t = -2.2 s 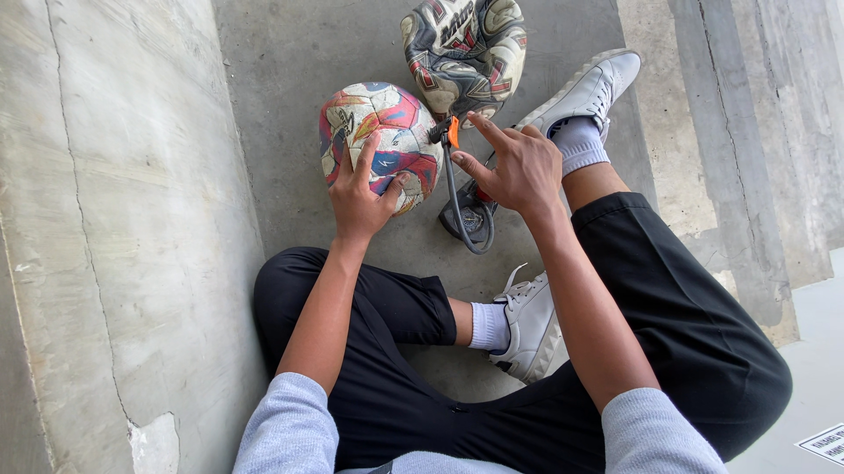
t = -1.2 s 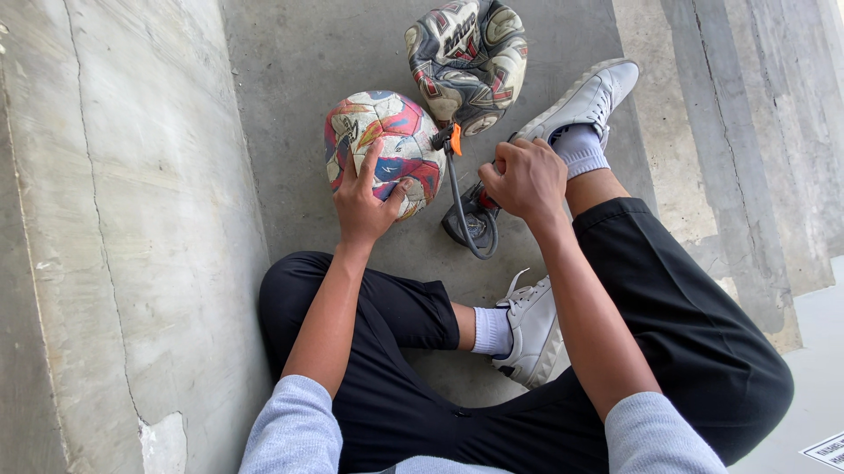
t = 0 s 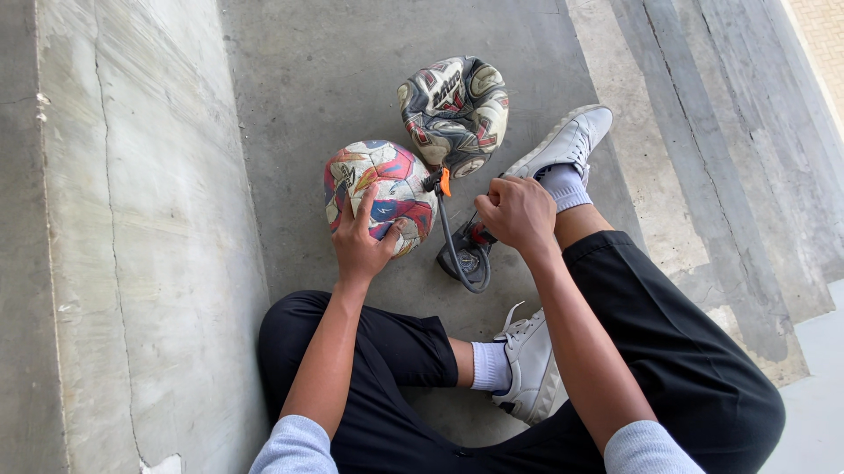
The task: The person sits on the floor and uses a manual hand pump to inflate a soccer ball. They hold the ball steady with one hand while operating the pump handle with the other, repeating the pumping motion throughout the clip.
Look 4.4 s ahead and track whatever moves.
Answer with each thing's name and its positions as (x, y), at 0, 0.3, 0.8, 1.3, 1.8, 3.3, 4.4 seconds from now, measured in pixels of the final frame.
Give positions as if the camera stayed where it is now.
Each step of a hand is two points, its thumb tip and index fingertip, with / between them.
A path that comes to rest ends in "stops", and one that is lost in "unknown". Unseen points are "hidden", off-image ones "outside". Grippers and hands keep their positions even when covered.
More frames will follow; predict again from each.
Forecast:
left hand: (409, 221)/(377, 185) (408, 222)/(378, 188) (410, 219)/(378, 185) (402, 222)/(380, 190) (437, 193)/(433, 185) (443, 195)/(441, 180) (448, 186)/(445, 172)

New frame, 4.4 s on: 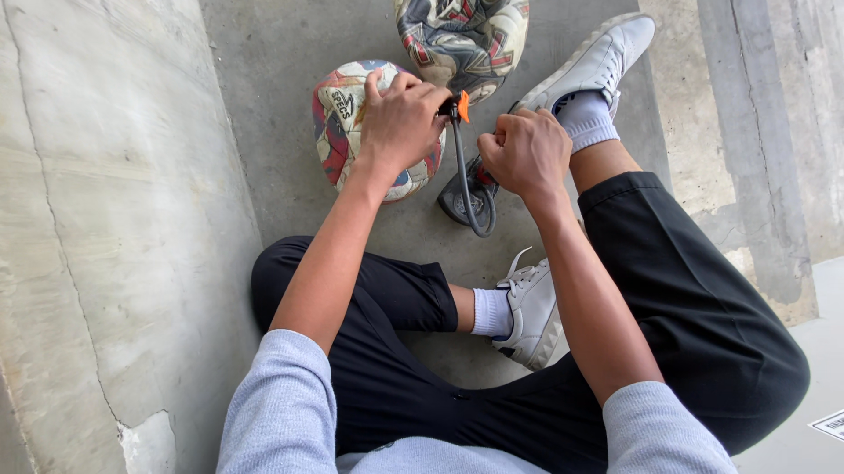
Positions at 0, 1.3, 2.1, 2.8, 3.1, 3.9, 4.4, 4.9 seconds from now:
left hand: (450, 117)/(448, 101) (439, 125)/(465, 97) (426, 122)/(455, 105) (435, 132)/(460, 93) (438, 134)/(445, 79) (412, 159)/(351, 114) stops

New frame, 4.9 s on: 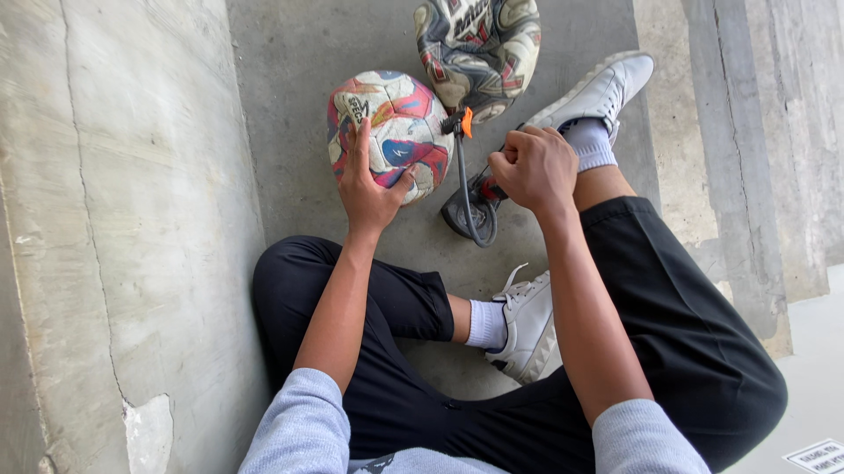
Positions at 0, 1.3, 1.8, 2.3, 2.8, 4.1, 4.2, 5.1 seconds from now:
right hand: (501, 157)/(520, 169) (503, 160)/(505, 164) (501, 159)/(505, 161) (501, 157)/(505, 164) (500, 156)/(507, 166) (498, 150)/(505, 159) stops

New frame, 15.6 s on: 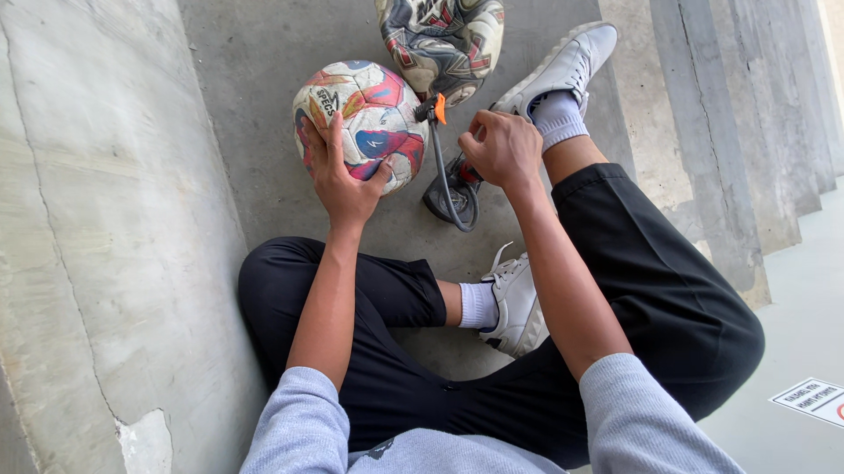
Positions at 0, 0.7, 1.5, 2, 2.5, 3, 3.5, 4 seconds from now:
right hand: (467, 137)/(475, 138) (481, 140)/(497, 149) (485, 142)/(500, 148) (483, 137)/(503, 145) (479, 139)/(501, 147) (474, 143)/(496, 151) stops

